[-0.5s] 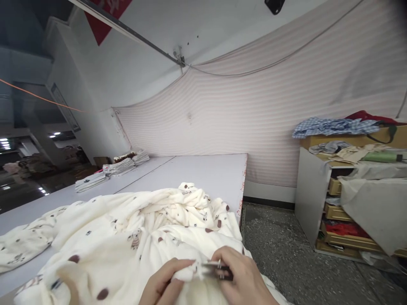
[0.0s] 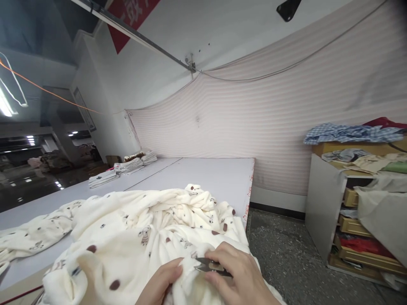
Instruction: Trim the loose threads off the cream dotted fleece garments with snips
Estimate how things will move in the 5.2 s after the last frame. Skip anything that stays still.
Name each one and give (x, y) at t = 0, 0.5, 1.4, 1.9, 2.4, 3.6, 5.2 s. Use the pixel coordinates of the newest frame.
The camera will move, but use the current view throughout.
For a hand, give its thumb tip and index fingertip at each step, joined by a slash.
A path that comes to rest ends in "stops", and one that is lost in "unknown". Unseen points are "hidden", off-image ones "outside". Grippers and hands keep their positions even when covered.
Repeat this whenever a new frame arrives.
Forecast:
black thread snips: (212, 266) (213, 269) (240, 239) (243, 241) (185, 232) (201, 211) (205, 208)
cream dotted fleece garment: (159, 241) (156, 248) (156, 246) (161, 238) (156, 222) (157, 204) (157, 206)
right hand: (210, 273)/(205, 262) (210, 278)/(205, 264) (243, 244)/(241, 256) (246, 243)/(242, 254) (184, 234)/(183, 234) (201, 214)/(197, 212) (205, 207)/(206, 215)

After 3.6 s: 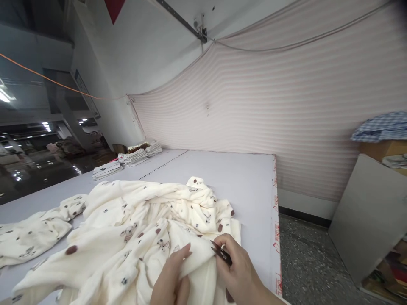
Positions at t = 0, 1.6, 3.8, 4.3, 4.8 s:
black thread snips: (222, 252) (226, 241) (212, 275) (202, 267) (201, 270)
left hand: (182, 270)/(186, 251) (204, 261)/(210, 263) unknown
right hand: (221, 259)/(216, 255) (226, 242)/(227, 254) (217, 278)/(209, 271) (203, 273)/(198, 268) (203, 272)/(196, 265)

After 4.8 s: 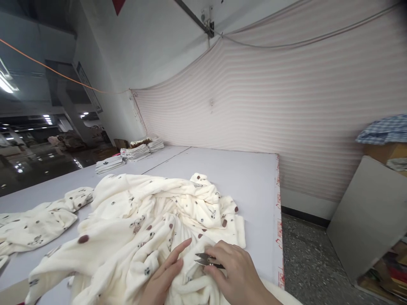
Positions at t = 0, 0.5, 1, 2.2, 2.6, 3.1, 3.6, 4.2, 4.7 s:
black thread snips: (209, 261) (214, 255) (231, 243) (237, 282) (220, 251) (208, 287) (184, 283) (198, 243) (179, 282)
cream dotted fleece garment: (159, 233) (157, 234) (161, 233) (155, 249) (154, 248) (145, 259) (131, 268) (137, 258) (133, 258)
left hand: (181, 255)/(188, 240) (180, 253)/(188, 239) (156, 243)/(161, 235) unknown
right hand: (210, 263)/(204, 256) (212, 257)/(206, 251) (228, 243)/(226, 246) (230, 276)/(228, 288) (211, 255)/(204, 256) (198, 294)/(192, 294) (173, 286)/(185, 296) (189, 245)/(197, 256) (195, 282)/(180, 273)

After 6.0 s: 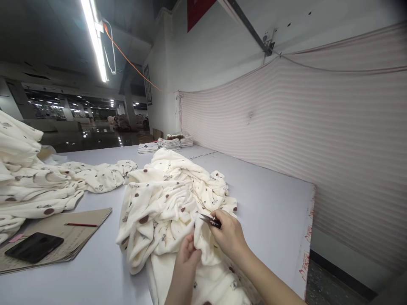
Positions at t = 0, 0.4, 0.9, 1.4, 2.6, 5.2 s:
black thread snips: (211, 221) (209, 241) (206, 240) (204, 258) (214, 250) (199, 258)
cream dotted fleece garment: (178, 219) (177, 220) (177, 220) (178, 220) (181, 225) (175, 227)
left hand: (202, 247)/(201, 232) (192, 251)/(193, 239) (189, 251)/(193, 238) (191, 251)/(189, 244) (188, 283)/(178, 274) unknown
right hand: (214, 224)/(210, 223) (205, 246)/(202, 240) (206, 242)/(201, 244) (205, 258)/(200, 251) (217, 252)/(213, 255) (200, 260)/(197, 266)

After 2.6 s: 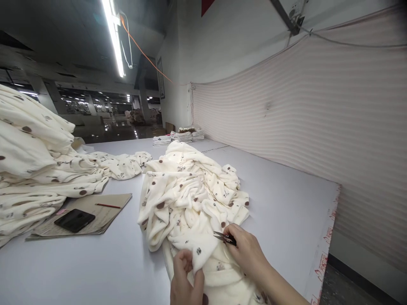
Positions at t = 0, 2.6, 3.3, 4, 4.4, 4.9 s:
black thread snips: (226, 238) (211, 243) (216, 247) (219, 242) (212, 248) (225, 258)
right hand: (229, 240)/(225, 243) (213, 245)/(210, 250) (206, 249)/(213, 257) (207, 247)/(210, 251) (210, 252)/(205, 253) (213, 261)/(220, 269)

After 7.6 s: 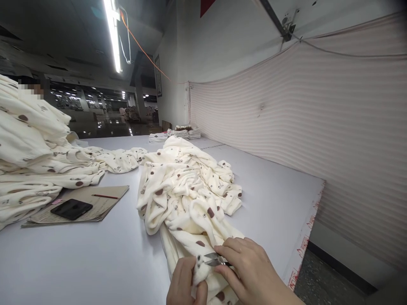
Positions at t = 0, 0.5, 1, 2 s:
black thread snips: (218, 260) (216, 260) (222, 255) (220, 242)
right hand: (220, 264)/(214, 257) (222, 264)/(217, 262) (228, 258)/(220, 250) (219, 247)/(214, 243)

